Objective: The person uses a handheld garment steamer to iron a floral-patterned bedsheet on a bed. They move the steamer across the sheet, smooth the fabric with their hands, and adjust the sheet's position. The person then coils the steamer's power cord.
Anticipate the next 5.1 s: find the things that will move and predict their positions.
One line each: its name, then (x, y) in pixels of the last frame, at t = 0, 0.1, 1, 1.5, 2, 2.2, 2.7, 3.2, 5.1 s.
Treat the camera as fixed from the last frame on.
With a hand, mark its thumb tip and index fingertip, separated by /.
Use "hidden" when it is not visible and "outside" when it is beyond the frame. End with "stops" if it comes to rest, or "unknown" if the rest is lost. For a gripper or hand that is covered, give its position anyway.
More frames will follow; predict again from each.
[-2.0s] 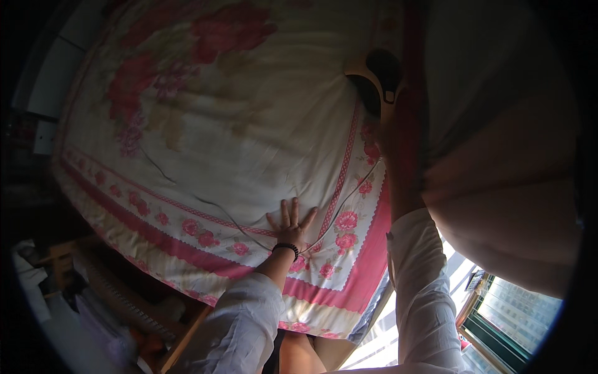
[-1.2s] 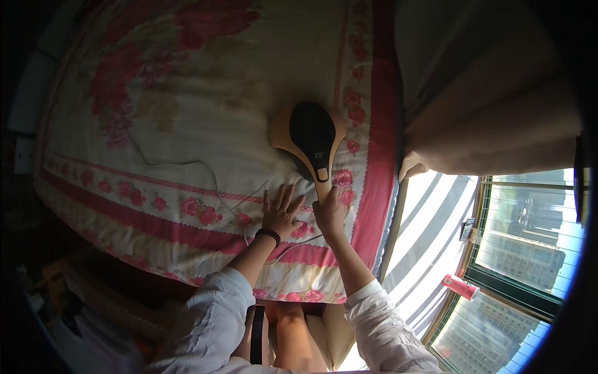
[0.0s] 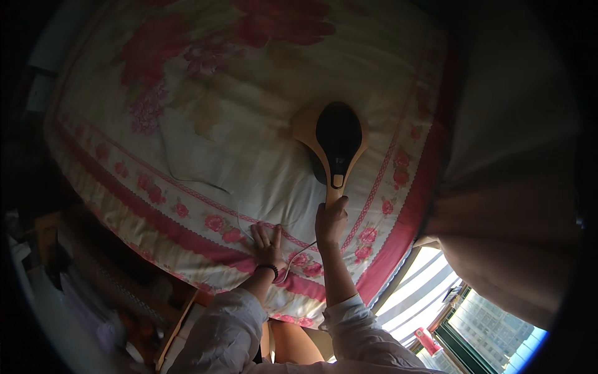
tan and black handheld steamer: (335, 140) (338, 124) (298, 173) (277, 160) (284, 50) (286, 40) (393, 91) (348, 192) (268, 282)
white power cord: (235, 203) (235, 203) (235, 203) (194, 231) (171, 191) (171, 191) (171, 191) (171, 191) (179, 337)
left hand: (286, 263)/(276, 225) (288, 265)/(278, 226) (261, 261)/(246, 234) (259, 265)/(215, 242) (244, 231)/(238, 230) (257, 215)/(255, 216) (277, 198)/(260, 199) (266, 220)/(252, 207) (215, 333)/(213, 334)
right hand: (324, 205)/(339, 201) (328, 186)/(343, 181) (302, 239)/(312, 234) (273, 227)/(282, 223) (285, 96)/(297, 92) (301, 73)/(310, 74) (378, 124)/(383, 125) (327, 249)/(340, 244) (305, 314)/(310, 309)

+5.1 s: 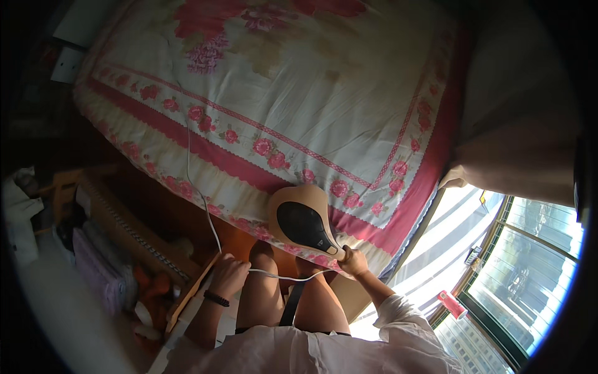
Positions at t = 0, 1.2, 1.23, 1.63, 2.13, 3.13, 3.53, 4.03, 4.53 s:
tan and black handheld steamer: (303, 223) (292, 231) (284, 225) (207, 184) (149, 146) (245, 146) (279, 59) (287, 37) (227, 151)
white power cord: (218, 245) (185, 199) (177, 200) (116, 182) (111, 173) (155, 146) (146, 84) stops
left hand: (247, 271)/(244, 271) (212, 230)/(214, 228) (205, 231)/(207, 228) (151, 228)/(163, 225) (131, 227)/(137, 221) (174, 192)/(176, 185) (123, 157)/(123, 147) (43, 74)/(44, 77) (45, 59)/(46, 58)
right hand: (339, 257)/(344, 252) (339, 254)/(343, 249) (330, 252)/(333, 246) (246, 213)/(249, 208) (183, 167)/(187, 160) (237, 200)/(245, 202) (255, 94)/(259, 102) (268, 75)/(271, 80) (201, 189)/(213, 193)

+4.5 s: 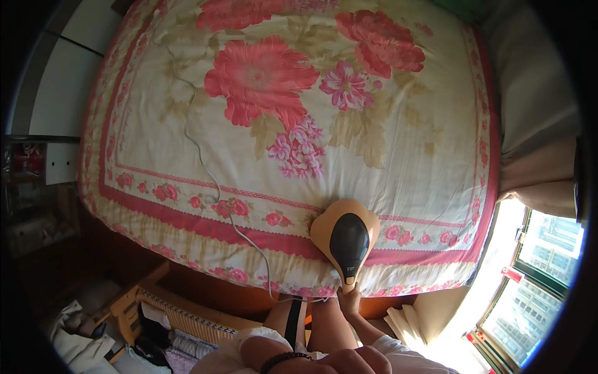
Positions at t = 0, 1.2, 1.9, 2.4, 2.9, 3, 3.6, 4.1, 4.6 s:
tan and black handheld steamer: (347, 239) (339, 30) (298, 157) (275, 127) (234, 41) (229, 47) (246, 149) (262, 239) (331, 153)
white power cord: (235, 229) (235, 229) (235, 229) (235, 229) (235, 229) (235, 229) (184, 212) (187, 217) (201, 221)
left hand: outside (291, 251)/(290, 244) (292, 248)/(290, 241) (294, 243)/(292, 242) (302, 246)/(300, 245) (303, 244)/(301, 244) (252, 268)/(246, 266) (195, 247)/(187, 234) (243, 259)/(242, 241)
right hand: (340, 284)/(349, 282) (338, 61)/(343, 65) (317, 215)/(325, 208) (288, 178)/(303, 175) (246, 72)/(249, 74) (242, 78)/(245, 80) (264, 205)/(273, 196) (295, 277)/(303, 270) (337, 209)/(347, 210)

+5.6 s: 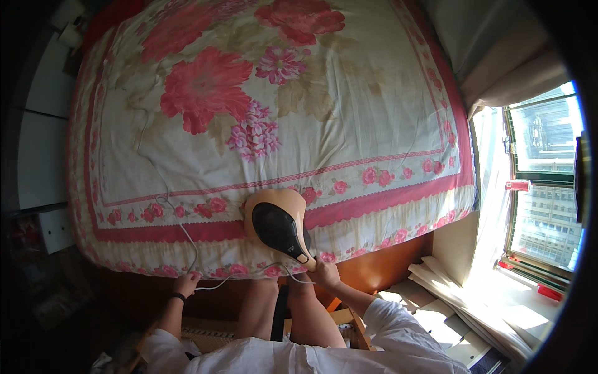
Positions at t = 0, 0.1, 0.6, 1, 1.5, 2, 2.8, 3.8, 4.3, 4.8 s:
tan and black handheld steamer: (278, 224) (273, 228) (343, 254) (312, 254) (205, 267) (143, 248) (245, 220) (127, 125) (206, 156) (224, 172)
white power cord: (195, 252) (194, 250) (197, 241) (170, 275) (126, 303) (132, 293) (125, 235) (114, 218) stops
left hand: (199, 276)/(197, 280) (192, 265)/(185, 258) (204, 245)/(187, 240) (177, 283)/(178, 282) (134, 338)/(138, 337) (137, 328)/(140, 329) (185, 244)/(166, 223) unknown
right hand: (307, 269)/(315, 261) (308, 271)/(315, 263) (387, 262)/(389, 259) (363, 260)/(365, 257) (249, 270)/(249, 264) (175, 259)/(176, 256) (258, 268)/(265, 263) (143, 141)/(154, 136) (221, 200)/(233, 199) (227, 222)/(238, 219)

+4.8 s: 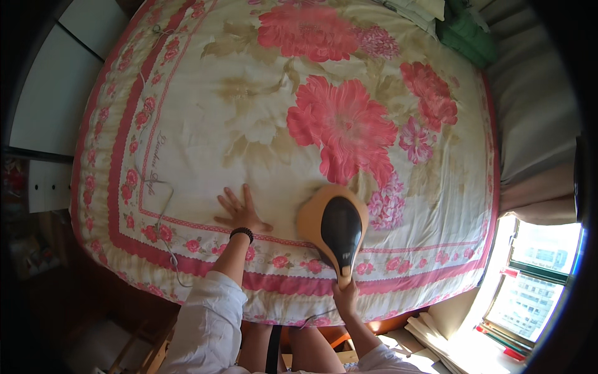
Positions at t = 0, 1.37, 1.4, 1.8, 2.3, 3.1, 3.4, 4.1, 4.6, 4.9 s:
tan and black handheld steamer: (337, 227) (358, 185) (358, 191) (348, 128) (347, 46) (363, 150) (321, 202) (220, 228) (186, 97) (197, 111)
left hand: (270, 229)/(244, 185) (271, 229)/(240, 188) (270, 229)/(239, 188) (270, 229)/(238, 192) (267, 232)/(234, 193) (270, 225)/(241, 184) (244, 240)/(237, 214) (201, 280)/(175, 247) unknown
right hand: (334, 281)/(343, 278) (357, 235)/(366, 236) (357, 244)/(365, 245) (346, 177)/(355, 182) (352, 71)/(361, 78) (350, 200)/(351, 207) (315, 260)/(320, 263) (237, 284)/(248, 279) (189, 136)/(204, 137) (205, 157)/(221, 161)

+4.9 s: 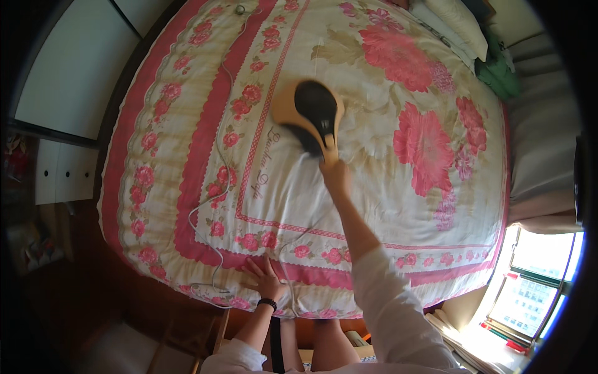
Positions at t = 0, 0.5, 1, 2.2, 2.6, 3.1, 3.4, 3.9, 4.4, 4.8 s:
tan and black handheld steamer: (311, 112) (336, 222) (361, 108) (289, 92) (292, 179) (245, 92) (233, 65) (248, 151) (279, 253) (345, 280)
white power cord: (193, 224) (193, 224) (193, 224) (193, 224) (193, 224) (193, 224) (193, 224) (193, 224) (206, 290) (172, 308)
left hand: (290, 279)/(264, 255) (284, 203)/(262, 157) (287, 204)/(261, 160) (286, 203)/(263, 162) (233, 214)/(205, 199) (216, 219)/(172, 213) (217, 217)/(172, 211) (210, 228)/(184, 215) (211, 302)/(208, 298) (138, 320)/(149, 317)
right hand: (321, 161)/(331, 167) (318, 282)/(341, 269) (353, 154)/(372, 145) (299, 147)/(310, 137) (315, 242)/(323, 229) (259, 142)/(271, 129) (238, 104)/(252, 96) (271, 211)/(281, 197) (325, 290)/(329, 275) (375, 311)/(380, 299)

